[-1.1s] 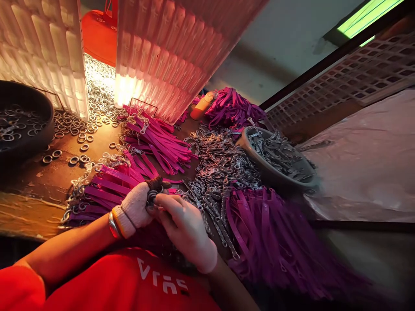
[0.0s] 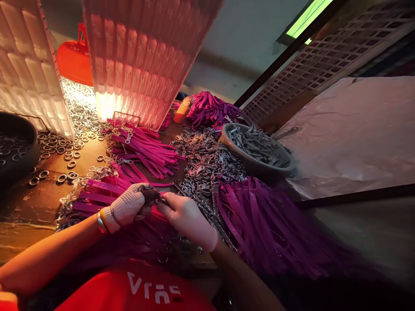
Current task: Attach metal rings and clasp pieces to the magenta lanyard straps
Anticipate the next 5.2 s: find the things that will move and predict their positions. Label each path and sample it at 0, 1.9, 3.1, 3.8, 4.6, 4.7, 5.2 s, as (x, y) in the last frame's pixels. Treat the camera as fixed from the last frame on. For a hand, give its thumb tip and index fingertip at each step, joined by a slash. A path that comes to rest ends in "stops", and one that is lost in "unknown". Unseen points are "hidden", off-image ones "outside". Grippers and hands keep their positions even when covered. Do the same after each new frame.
bunch of metal rings: (144, 207) hidden (132, 210) (143, 219) (146, 221) (144, 223) (140, 222)
magenta lanyard strap: hidden (110, 191) (148, 180) hidden hidden hidden hidden
metal clasp: hidden hidden hidden (204, 204) (173, 202) (170, 203) (163, 197)
left hand: (158, 194)/(153, 201) (153, 201)/(152, 203) (163, 201)/(165, 198) (158, 199)/(157, 205) (160, 196)/(156, 209) (161, 197)/(155, 210) (161, 200)/(153, 212)
right hand: (158, 202)/(159, 204) (161, 194)/(158, 186) (205, 200)/(204, 199) (205, 209)/(201, 203) (169, 207)/(168, 192) (165, 208)/(162, 192) (163, 200)/(162, 188)

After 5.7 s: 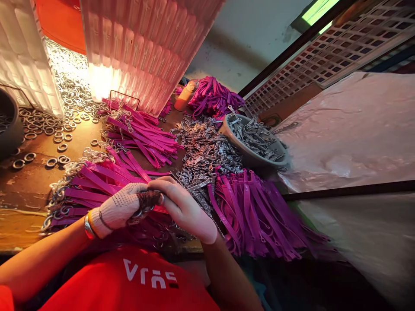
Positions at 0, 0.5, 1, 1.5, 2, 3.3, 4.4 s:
bunch of metal rings: (136, 217) (148, 187) (157, 164) hidden hidden hidden hidden
metal clasp: (159, 197) (162, 194) (192, 175) (169, 187) (168, 187) (154, 178) hidden
magenta lanyard strap: hidden hidden hidden (146, 136) (147, 134) (115, 169) (132, 201)
left hand: (161, 194)/(151, 205) (156, 204)/(157, 202) (170, 152)/(174, 152) (161, 151)/(161, 152) (166, 147)/(162, 143) (150, 185)/(147, 191) unknown
right hand: (160, 194)/(150, 186) (164, 195)/(162, 202) (193, 179)/(186, 173) (170, 190)/(165, 185) (169, 190)/(164, 185) (156, 182)/(152, 172) (152, 222)/(165, 213)

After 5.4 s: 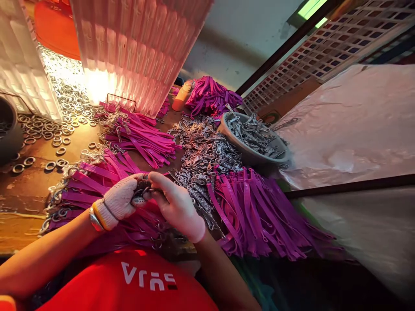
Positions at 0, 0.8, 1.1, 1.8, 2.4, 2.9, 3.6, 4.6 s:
bunch of metal rings: (138, 199) (132, 209) (126, 210) (128, 214) (118, 193) (126, 201) (140, 213) hidden
metal clasp: (148, 183) (149, 187) (150, 187) (148, 194) (148, 198) (151, 181) (154, 192) (187, 181)
left hand: (152, 182)/(154, 181) (150, 193)/(145, 201) (141, 187)/(139, 195) (142, 191)/(141, 201) (129, 179)/(135, 178) (147, 187)/(143, 197) (155, 193)/(150, 199) (160, 164)/(160, 164)
right hand: (155, 193)/(148, 175) (155, 188)/(151, 171) (155, 191)/(154, 174) (148, 198)/(142, 185) (149, 213)/(144, 208) (150, 189)/(149, 176) (157, 194)/(151, 193) (190, 187)/(184, 181)

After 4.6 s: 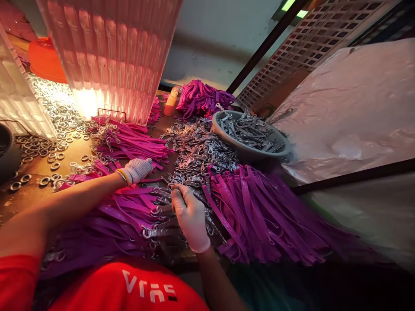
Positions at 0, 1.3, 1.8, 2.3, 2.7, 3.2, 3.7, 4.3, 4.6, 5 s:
bunch of metal rings: hidden hidden hidden (83, 203) (115, 230) (111, 231) (107, 235) (111, 235) (101, 237) (105, 236)
metal clasp: (172, 186) (144, 199) (161, 201) hidden hidden hidden hidden hidden hidden hidden
magenta lanyard strap: (126, 160) (120, 175) (124, 183) hidden hidden hidden hidden hidden hidden hidden
metal clasp: hidden hidden hidden hidden (186, 195) (151, 200) (126, 213) (124, 209) (132, 207) (128, 208)
left hand: (151, 171)/(151, 170) (138, 198)/(134, 207) unknown
right hand: (175, 191)/(171, 186) (144, 201)/(148, 197) (151, 207)/(163, 208) (190, 192)/(189, 192) (187, 197)/(184, 195) (158, 205)/(148, 200) (133, 214)/(123, 204) (131, 214)/(120, 201) (135, 208)/(134, 195) (131, 212)/(126, 194)

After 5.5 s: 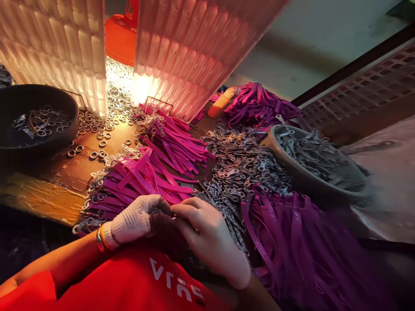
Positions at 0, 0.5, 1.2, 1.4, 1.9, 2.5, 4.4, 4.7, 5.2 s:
bunch of metal rings: hidden hidden (131, 229) (127, 219) (116, 196) (158, 203) (169, 194) (172, 204) (177, 215)
metal clasp: (173, 216) (154, 218) (148, 177) (146, 168) (140, 194) (178, 185) hidden hidden hidden
magenta lanyard strap: hidden (135, 169) (135, 169) (137, 170) (135, 168) (165, 173) hidden (142, 178) (142, 178)
metal clasp: hidden hidden hidden hidden hidden hidden (229, 195) (233, 198) (185, 191)
left hand: (176, 219)/(169, 220) (155, 209)/(147, 223) (151, 205)/(154, 209) (154, 195)/(156, 195) (129, 185)/(131, 174) (177, 180)/(166, 193) (181, 179)/(191, 174) (191, 191)/(197, 186) (184, 205)/(195, 196)
right hand: (178, 214)/(169, 209) (155, 221)/(152, 217) (139, 178)/(142, 181) (148, 164)/(151, 168) (141, 194)/(142, 203) (185, 190)/(177, 180) (230, 199)/(228, 194) (233, 201)/(229, 198) (187, 196)/(185, 184)

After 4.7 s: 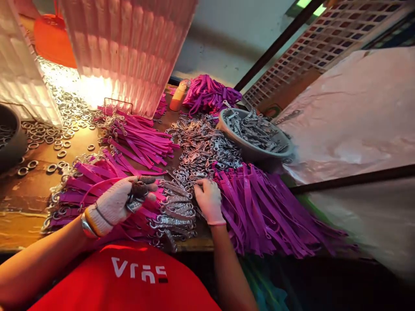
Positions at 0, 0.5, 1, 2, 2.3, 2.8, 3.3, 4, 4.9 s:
bunch of metal rings: (134, 202) (137, 211) hidden hidden hidden hidden hidden hidden (122, 185)
metal clasp: (196, 183) (143, 187) (144, 198) (192, 178) (170, 173) (158, 168) (145, 169) (142, 170) hidden
magenta lanyard strap: hidden hidden hidden (134, 151) (126, 150) (142, 160) (130, 155) (113, 156) hidden
left hand: (148, 186)/(155, 180) (141, 200)/(152, 190) (137, 207)/(137, 210) unknown
right hand: (196, 185)/(194, 183) (145, 191)/(143, 181) (147, 199)/(145, 202) (193, 182)/(185, 177) (173, 179)/(166, 171) (158, 173)/(154, 164) (149, 173)/(144, 170) (140, 174)/(146, 171) (184, 183)/(183, 179)

